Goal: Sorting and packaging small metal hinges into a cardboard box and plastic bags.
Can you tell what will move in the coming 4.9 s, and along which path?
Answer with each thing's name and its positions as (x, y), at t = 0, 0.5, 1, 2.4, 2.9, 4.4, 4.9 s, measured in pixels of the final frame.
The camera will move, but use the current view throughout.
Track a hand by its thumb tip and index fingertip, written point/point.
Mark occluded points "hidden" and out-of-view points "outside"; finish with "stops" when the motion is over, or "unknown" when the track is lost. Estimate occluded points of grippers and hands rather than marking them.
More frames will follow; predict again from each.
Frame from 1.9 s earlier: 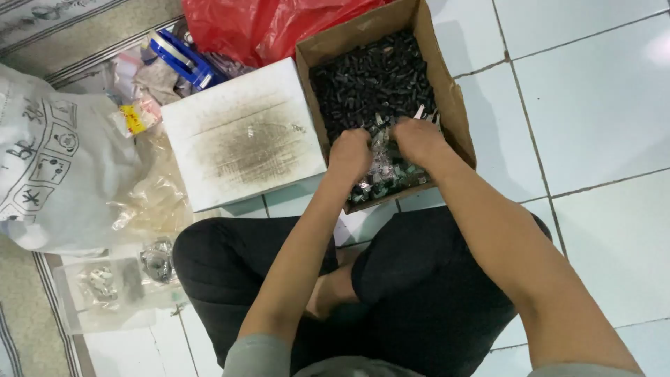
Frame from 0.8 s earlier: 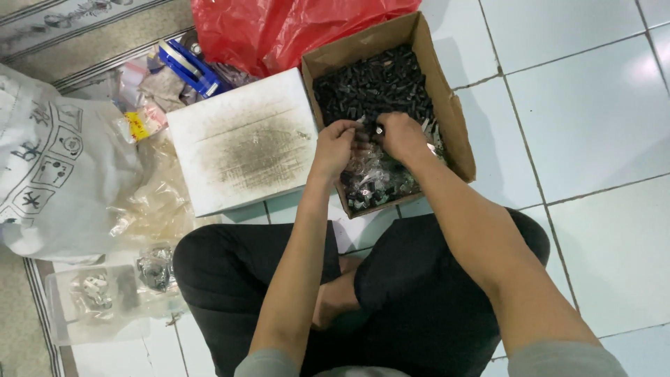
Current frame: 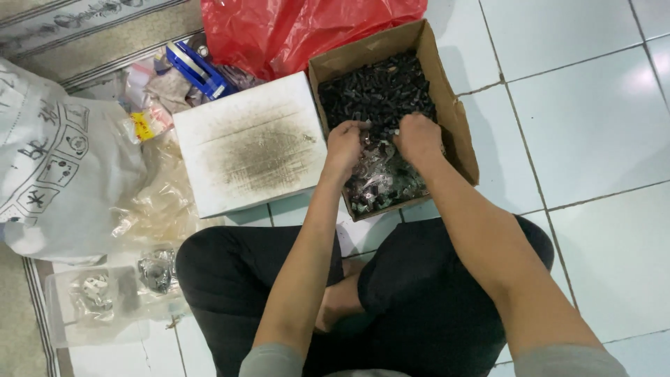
bunch of small metal hinges: hidden (366, 126) hidden (341, 121) (331, 128) (322, 165) (348, 160)
left hand: (354, 130)/(368, 126) (385, 145)/(385, 145) (378, 114)/(387, 117) (329, 105)/(343, 104) (326, 110)/(337, 111) (320, 151)/(330, 145) (349, 145)/(357, 144)
right hand: (399, 134)/(406, 133) (415, 133)/(417, 130) (407, 123)/(408, 119) (366, 140)/(368, 128) (381, 108)/(379, 108) (377, 184)/(373, 167) (395, 162)/(399, 162)

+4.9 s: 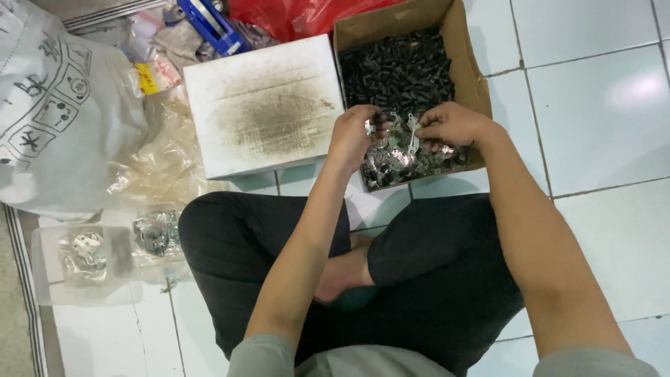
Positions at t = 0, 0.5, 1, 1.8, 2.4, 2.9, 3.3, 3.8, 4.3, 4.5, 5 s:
bunch of small metal hinges: (370, 127) (374, 124) (371, 124) (395, 127) (392, 125) (396, 132) (405, 125) (406, 125) (401, 136) (390, 136) (387, 127)
left hand: (373, 110)/(380, 110) (378, 108)/(387, 108) (373, 108)/(381, 106) (383, 103)/(403, 104) (400, 108)/(406, 111) (410, 111)/(409, 115) (410, 114)/(398, 113) (411, 126)/(407, 118) (410, 124)/(411, 118) (395, 117)/(399, 113) (390, 110)/(398, 110)
right hand: (416, 133)/(419, 135) (399, 151)/(401, 124) (409, 137)/(408, 125) (421, 101)/(410, 98) (434, 141)/(437, 137) (416, 125)/(421, 119) (418, 132)/(423, 121) (417, 110)/(417, 112) (421, 117)/(422, 109) (438, 144)/(443, 128) (428, 138)/(428, 131)

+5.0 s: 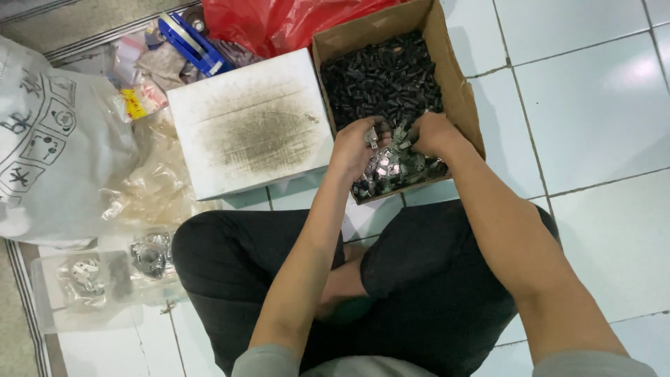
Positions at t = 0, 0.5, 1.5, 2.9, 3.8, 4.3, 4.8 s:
bunch of small metal hinges: (372, 137) (372, 137) (373, 130) (369, 131) (391, 127) (387, 125) (385, 120)
left hand: (374, 120)/(382, 119) (374, 121)/(380, 119) (373, 114)/(383, 114) (367, 112)/(379, 116) (392, 128)/(391, 128) (387, 122)/(388, 123) (388, 116)/(388, 113)
right hand: (416, 143)/(416, 136) (413, 133)/(403, 128) (406, 139)/(402, 128) (397, 152)/(400, 156) (401, 125)/(402, 124) (399, 128)/(404, 122) (388, 125)/(393, 124)

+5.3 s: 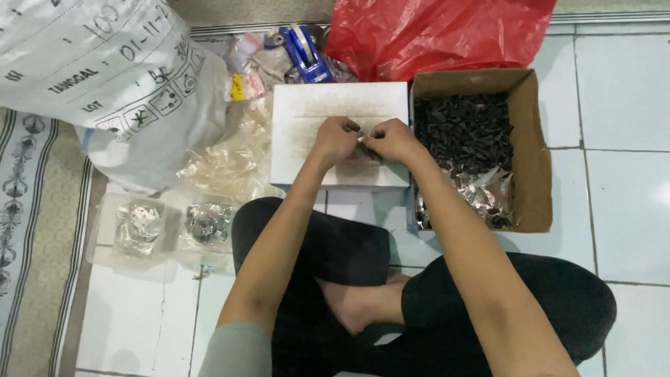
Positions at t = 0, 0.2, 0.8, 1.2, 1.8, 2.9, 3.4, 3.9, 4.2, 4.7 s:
left hand: (354, 133)/(358, 126) (339, 133)/(350, 120) (331, 121)/(344, 108) (449, 196)/(454, 189) (448, 188)/(448, 195) (458, 163)/(461, 164) (449, 158)/(445, 159) (466, 153)/(470, 153) (452, 153)/(457, 147) (453, 152)/(459, 145)
right hand: (364, 142)/(368, 143) (368, 139)/(365, 133) (453, 134)/(456, 129) (478, 195)/(494, 189) (479, 197)/(482, 197) (471, 177)/(471, 176) (487, 165)/(487, 164) (475, 165)/(472, 161) (482, 171)/(481, 165) (479, 183)/(465, 169)

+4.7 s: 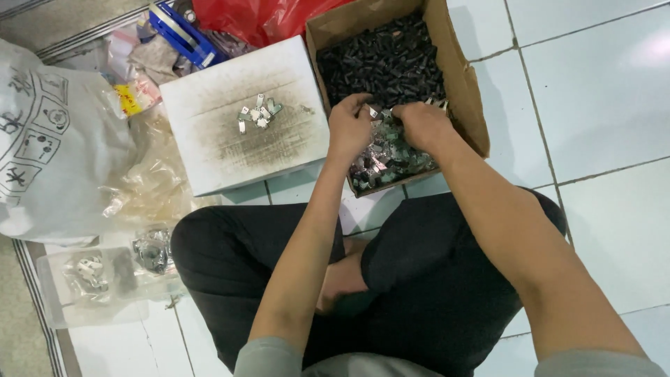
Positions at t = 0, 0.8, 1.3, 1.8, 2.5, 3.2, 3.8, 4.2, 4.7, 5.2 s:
bunch of small metal hinges: (372, 112) (393, 117) (380, 121) (370, 118) (371, 116) (373, 121) (384, 110) (385, 114) (371, 118) (368, 117)
left hand: (365, 104)/(371, 93) (396, 119)/(393, 115) (385, 110)/(386, 107) (365, 104)/(374, 105) (363, 101)/(373, 101) (379, 106)/(384, 109) (380, 105)/(378, 103) (388, 97)/(389, 100) (365, 102)/(372, 105) (367, 105)/(374, 107)
right hand: (411, 125)/(394, 113) (398, 127)/(399, 104) (401, 127)/(397, 119) (401, 120)/(397, 120) (400, 133)/(394, 123) (414, 107)/(416, 111) (407, 114)/(408, 117) (396, 114)/(400, 114) (412, 119)/(408, 114) (420, 127)/(419, 123)

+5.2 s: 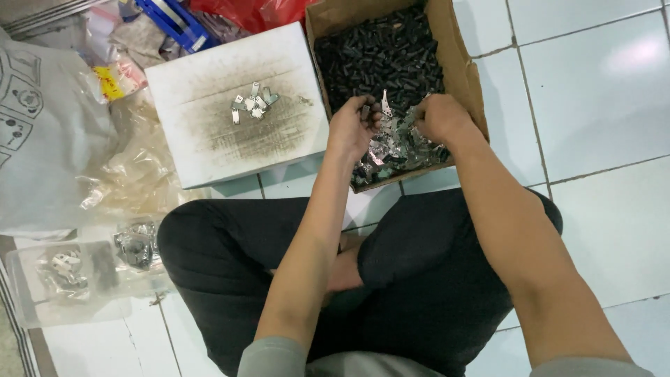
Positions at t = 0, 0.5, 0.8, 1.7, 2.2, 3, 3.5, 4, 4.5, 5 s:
bunch of small metal hinges: (366, 111) (365, 113) (367, 115) (368, 117) (382, 118) (312, 105) (256, 103) stops
left hand: (365, 99)/(372, 101) (368, 99)/(375, 101) (368, 101)/(376, 103) (370, 103)/(377, 104) (383, 100)/(388, 98) (305, 110)/(312, 91) (240, 110)/(242, 93) (217, 109)/(226, 83) (319, 142)/(328, 129) (361, 142)/(363, 153)
right hand: (417, 123)/(416, 118) (411, 125)/(405, 117) (407, 133)/(401, 130) (404, 126)/(395, 115) (392, 109)/(391, 109) (323, 101)/(318, 90) (271, 105)/(258, 97) (317, 70)/(309, 62) (375, 154)/(380, 141) (407, 121)/(415, 114)

